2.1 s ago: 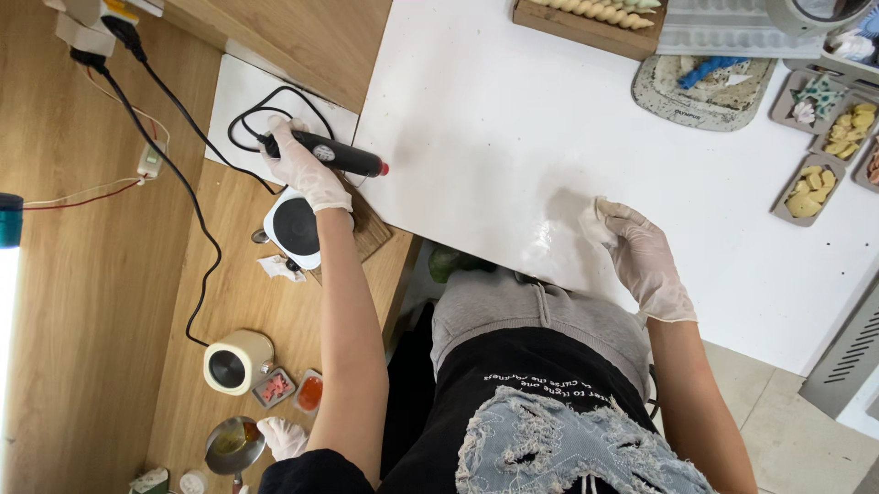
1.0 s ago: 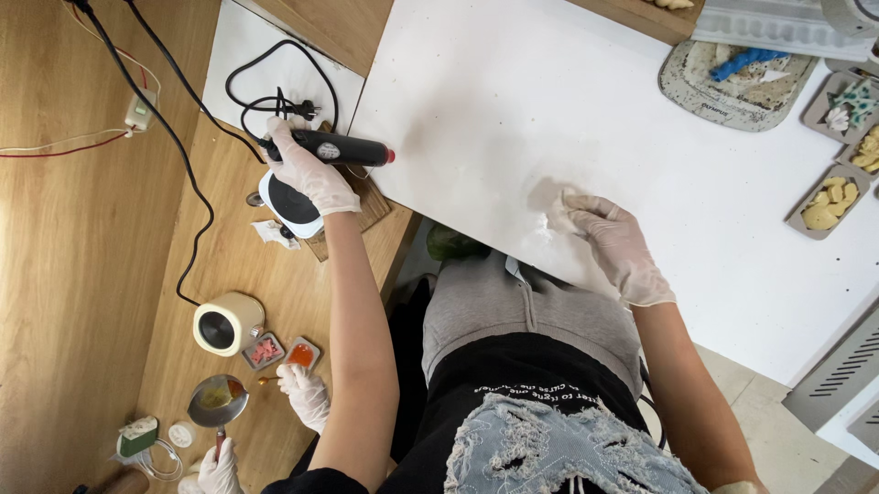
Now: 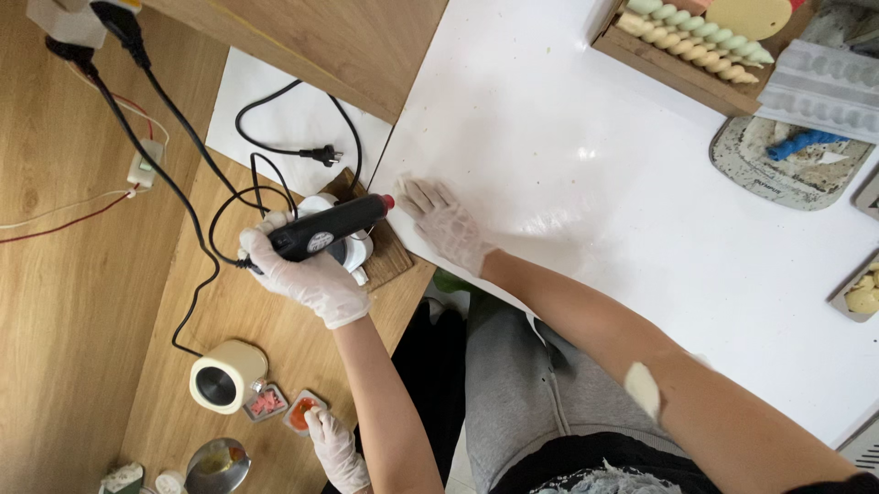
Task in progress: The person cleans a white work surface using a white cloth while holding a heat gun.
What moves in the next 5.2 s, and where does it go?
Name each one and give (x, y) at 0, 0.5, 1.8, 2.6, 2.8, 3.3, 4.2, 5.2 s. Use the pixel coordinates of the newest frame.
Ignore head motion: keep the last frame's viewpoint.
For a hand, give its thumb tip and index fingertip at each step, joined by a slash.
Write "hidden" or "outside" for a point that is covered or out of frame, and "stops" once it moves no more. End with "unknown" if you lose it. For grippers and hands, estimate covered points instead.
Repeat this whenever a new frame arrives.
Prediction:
black heat gun with red tip: (324, 231) (331, 228) (391, 180) (392, 182) (394, 193) (394, 204) (380, 193) (395, 191)
small white cloth: (405, 193) (429, 222) outside outside (562, 7) outside (584, 6) (561, 32)
left hand: (245, 235)/(272, 236) (251, 238)/(270, 238) (361, 168)/(357, 178) (352, 168)/(350, 181) (350, 183)/(350, 189) (346, 195)/(342, 208) (336, 188)/(331, 200) (351, 187)/(350, 195)
right hand: (418, 225)/(403, 193) (444, 240)/(419, 213) outside outside (569, 18)/(568, 20) (596, 10)/(596, 7) (597, 26)/(591, 22) (562, 52)/(577, 46)

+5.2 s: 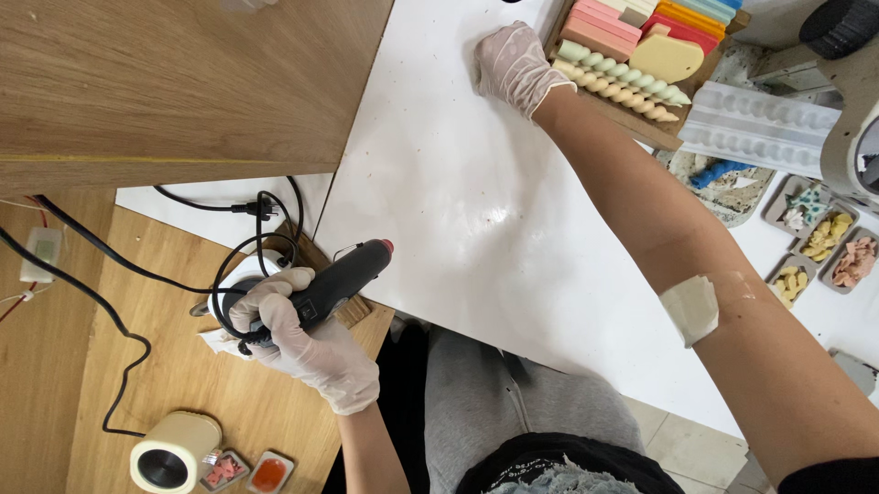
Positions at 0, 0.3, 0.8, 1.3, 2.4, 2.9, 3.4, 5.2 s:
black heat gun with red tip: (327, 288) (339, 297) (358, 301) (402, 320) (292, 240) (250, 257) (219, 293) (206, 352)
small white cloth: (483, 58) (484, 74) (816, 264) (845, 242) (567, 259) outside (426, 190) (339, 97)
left hand: (279, 297)/(279, 300) (280, 306)/(283, 318) (282, 319)/(315, 303) (336, 324)/(350, 312) (232, 226)/(237, 225) (206, 261)/(218, 269) (163, 309)/(185, 313) (168, 378)/(183, 384)
right hand: (487, 77)/(500, 70) (481, 85)/(484, 82) (807, 253)/(811, 258) (842, 232)/(847, 234) (568, 270)/(578, 241) outside (434, 206)/(427, 195) (342, 106)/(339, 107)

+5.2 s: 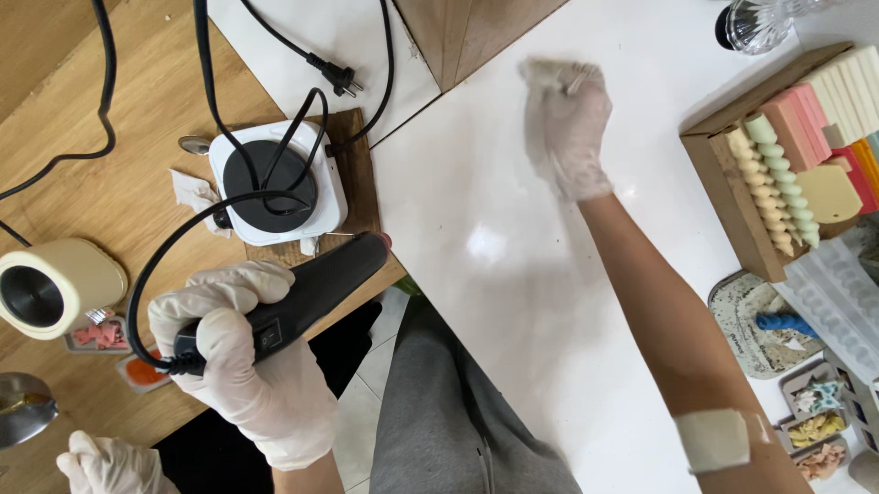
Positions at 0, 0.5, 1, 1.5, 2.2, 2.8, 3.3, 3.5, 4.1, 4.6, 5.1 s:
black heat gun with red tip: (295, 302) (288, 334) (270, 372) (252, 366) (265, 371) (365, 385) (396, 277) (389, 254) (382, 223) (378, 223) (373, 235)
small white cloth: (549, 73) (451, 103) (464, 189) (440, 341) (446, 354) (589, 414) (613, 434) (588, 415) (588, 400) (555, 398) (545, 391)
left hand: (238, 322)/(231, 324) (232, 350)/(230, 347) (209, 391)/(198, 376) (189, 370)/(187, 362) (210, 354)/(212, 353) (307, 359)/(291, 356) (360, 224)/(353, 225) (356, 197)/(344, 195) (363, 170)/(354, 173) (367, 166)/(360, 169) (366, 180)/(358, 187)
right hand: (543, 83)/(540, 82) (467, 127)/(443, 103) (473, 213)/(443, 206) (436, 340)/(427, 340) (458, 357)/(442, 355) (611, 433)/(590, 400) (618, 446)/(619, 408) (587, 423)/(593, 390) (582, 414)/(588, 385) (550, 411)/(559, 411) (550, 402)/(557, 389)

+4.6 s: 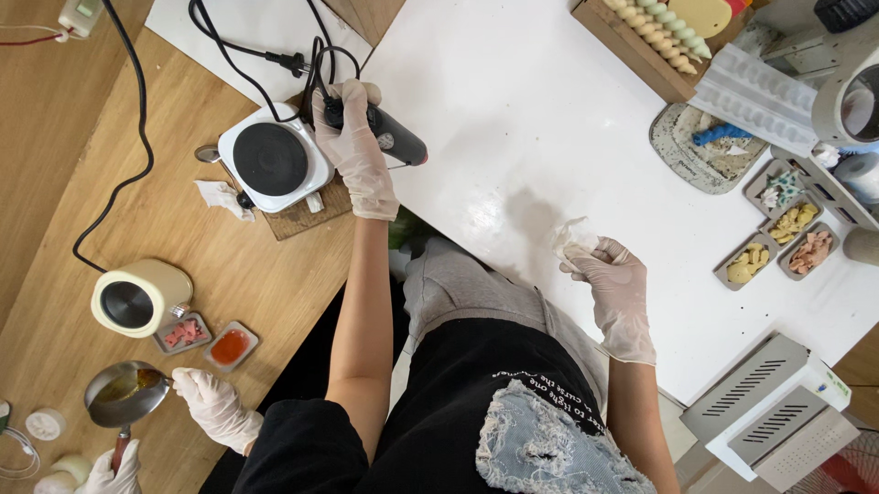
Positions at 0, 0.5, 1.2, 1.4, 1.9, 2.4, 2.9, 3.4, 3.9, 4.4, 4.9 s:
black heat gun with red tip: (379, 132) (379, 138) (341, 157) (340, 167) (340, 166) (338, 173) (340, 177) (342, 172) (377, 149) (465, 51) outside
small white cloth: (573, 240) (564, 241) (504, 108) (464, 43) (445, 164) (426, 184) (421, 127) (473, 236) (522, 224) (575, 241) (607, 257)
left hand: (356, 88)/(352, 94) (359, 95)/(356, 105) (311, 138)/(307, 144) (312, 160)/(308, 164) (311, 159)/(309, 165) (306, 169)/(301, 178) (303, 175)/(299, 182) (303, 165)/(299, 172) (335, 128)/(331, 136) (442, 9)/(443, 16) outside
right hand: (573, 251)/(580, 250) (570, 245)/(573, 238) (505, 120)/(499, 110) (480, 57)/(467, 43) (472, 169)/(441, 159) (458, 186)/(418, 184) (457, 137)/(416, 134) (485, 242)/(466, 234) (535, 223)/(527, 212) (590, 250)/(585, 232) (620, 262)/(618, 248)

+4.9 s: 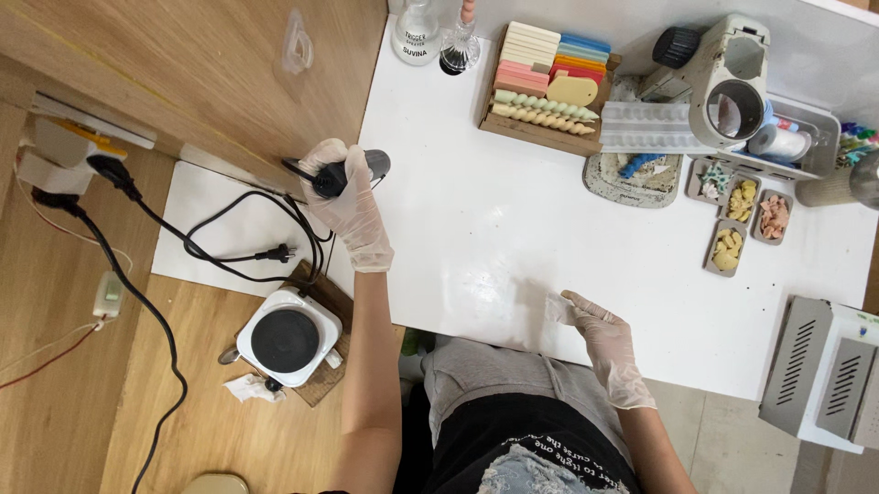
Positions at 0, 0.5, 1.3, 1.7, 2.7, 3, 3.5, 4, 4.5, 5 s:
black heat gun with red tip: (352, 172) (365, 115) (423, 15) (428, 18) (435, 29) (431, 34) (396, 64) (374, 88) (372, 88) (360, 101)
small white cloth: (559, 309) (551, 289) (551, 249) (552, 245) (543, 246) (539, 246) (481, 11) (493, 32) (486, 50) (480, 74)
left hand: (361, 152)/(342, 159) (370, 89)/(351, 84) (370, 14)/(374, 10) outside (433, 10)/(420, 8) (430, 17)/(418, 16) (392, 57)/(382, 64) (364, 90)/(351, 99) (362, 96)/(349, 100) (346, 108)/(335, 114)
right hand: (570, 310)/(565, 297) (563, 294)/(558, 279) (566, 254)/(558, 240) (569, 255)/(559, 238) (562, 257)/(551, 240) (552, 247)/(549, 239) (488, 21)/(487, 11) (496, 36)/(498, 37) (479, 62)/(486, 46) (479, 77)/(479, 51)

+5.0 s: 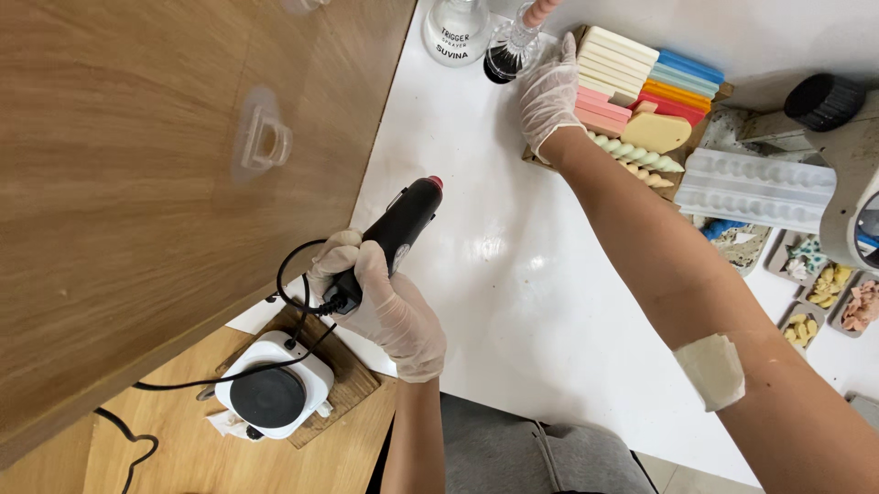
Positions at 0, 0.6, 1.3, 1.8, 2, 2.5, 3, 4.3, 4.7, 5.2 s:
black heat gun with red tip: (393, 236) (376, 270) (378, 272) (375, 268) (373, 270) (413, 187) (457, 147) (379, 242) (341, 292) (323, 302)
small white cloth: (530, 77) (477, 207) (587, 34) (559, 11) (564, 17) (560, 246) (580, 287) (450, 170) (468, 97) (435, 208)
left hand: (372, 247)/(355, 258) (358, 280)/(337, 295) (360, 286)/(339, 300) (357, 285)/(337, 297) (356, 283)/(335, 297) (408, 181)/(391, 192) (469, 121)/(447, 124) (373, 254)/(346, 264) (334, 313)/(305, 331) (316, 316)/(290, 336)
right hand: (528, 82)/(533, 43) (480, 239)/(478, 203) (588, 17)/outside outside/(531, 13) outside/(543, 16) (573, 241)/(560, 227) (568, 291)/(568, 276) (452, 171)/(454, 166) (485, 141)/(461, 108) (464, 233)/(433, 204)

